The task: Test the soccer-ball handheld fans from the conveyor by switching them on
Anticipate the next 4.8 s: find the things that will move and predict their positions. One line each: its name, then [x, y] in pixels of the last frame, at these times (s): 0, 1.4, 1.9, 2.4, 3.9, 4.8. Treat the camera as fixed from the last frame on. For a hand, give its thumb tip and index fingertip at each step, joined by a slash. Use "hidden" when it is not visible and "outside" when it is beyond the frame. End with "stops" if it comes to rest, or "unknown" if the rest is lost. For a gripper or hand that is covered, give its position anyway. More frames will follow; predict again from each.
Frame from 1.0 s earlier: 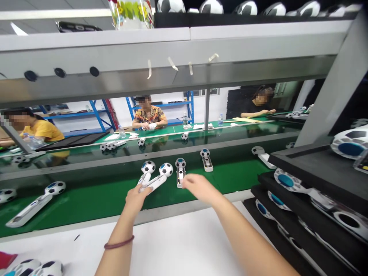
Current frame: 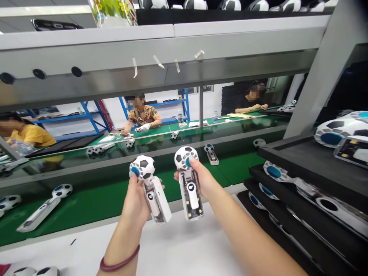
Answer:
soccer-ball handheld fan: [151, 189] [160, 197] [162, 199] [162, 200] [164, 200] [88, 222]
soccer-ball handheld fan: [189, 182] [182, 193] [180, 196] [179, 196] [179, 198] hidden
left hand: [136, 169]/[153, 174] [166, 201]/[162, 190] [167, 203]/[165, 192] [167, 203]/[165, 192] [169, 208]/[164, 186] [102, 228]/[109, 184]
right hand: [186, 158]/[180, 164] [178, 199]/[183, 184] [178, 199]/[182, 183] [179, 202]/[182, 184] [178, 209]/[182, 184] [216, 220]/[202, 169]

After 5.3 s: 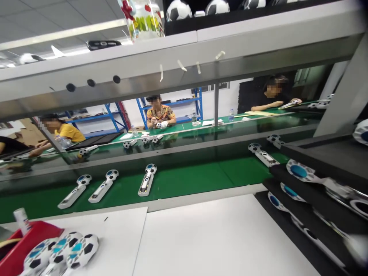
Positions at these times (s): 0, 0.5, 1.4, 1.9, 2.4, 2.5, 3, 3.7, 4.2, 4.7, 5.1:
soccer-ball handheld fan: [145, 185] [151, 179] [262, 153] stops
soccer-ball handheld fan: [236, 166] [228, 158] [263, 146] stops
soccer-ball handheld fan: [148, 180] [152, 179] [159, 176] [173, 172] [205, 165] [207, 170] [203, 186] [203, 192] [200, 196] stops
soccer-ball handheld fan: [104, 186] [104, 186] [104, 186] [122, 175] [166, 147] [167, 152] hidden [178, 193] [181, 194] stops

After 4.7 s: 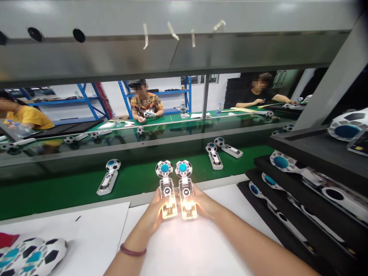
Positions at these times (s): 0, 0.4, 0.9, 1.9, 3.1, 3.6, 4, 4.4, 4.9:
soccer-ball handheld fan: [186, 189] [186, 189] [185, 190] [186, 185] [205, 145] [249, 142] stops
soccer-ball handheld fan: [167, 189] [166, 189] [166, 189] [145, 187] [129, 167] [140, 159] stops
soccer-ball handheld fan: [109, 177] [109, 177] [109, 177] [109, 177] [109, 177] [109, 177] [163, 166] [177, 164] [182, 166]
left hand: [171, 195]/[169, 185] [172, 194]/[170, 188] [172, 196]/[169, 187] [162, 196]/[157, 180] [129, 168]/[124, 172] [153, 170]/[149, 162] [165, 180]/[164, 169] [177, 187]/[178, 172] [181, 188]/[181, 173]
right hand: [183, 199]/[181, 184] [184, 199]/[182, 183] [183, 205]/[181, 184] [186, 199]/[183, 173] [195, 150]/[196, 151] [200, 144]/[207, 134] [186, 157]/[185, 146] [187, 165]/[181, 147] [190, 167]/[181, 150]

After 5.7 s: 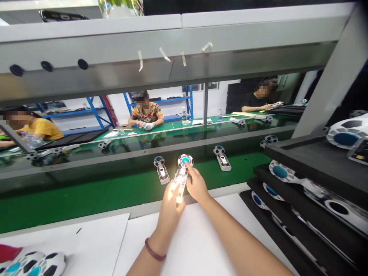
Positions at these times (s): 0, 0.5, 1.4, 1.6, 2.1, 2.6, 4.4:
soccer-ball handheld fan: [181, 179] [184, 178] [179, 185] [179, 185] [178, 186] [175, 186] [199, 158]
left hand: [179, 198]/[180, 182] [180, 198]/[179, 183] [179, 196]/[176, 184] [179, 196]/[176, 184] [179, 196]/[176, 185] [178, 195]/[175, 185] [155, 188]/[166, 190]
right hand: [191, 179]/[185, 162] [191, 179]/[185, 162] [187, 184]/[176, 172] [187, 184]/[176, 172] [185, 185]/[176, 170] [184, 180]/[187, 164] [195, 155]/[198, 152]

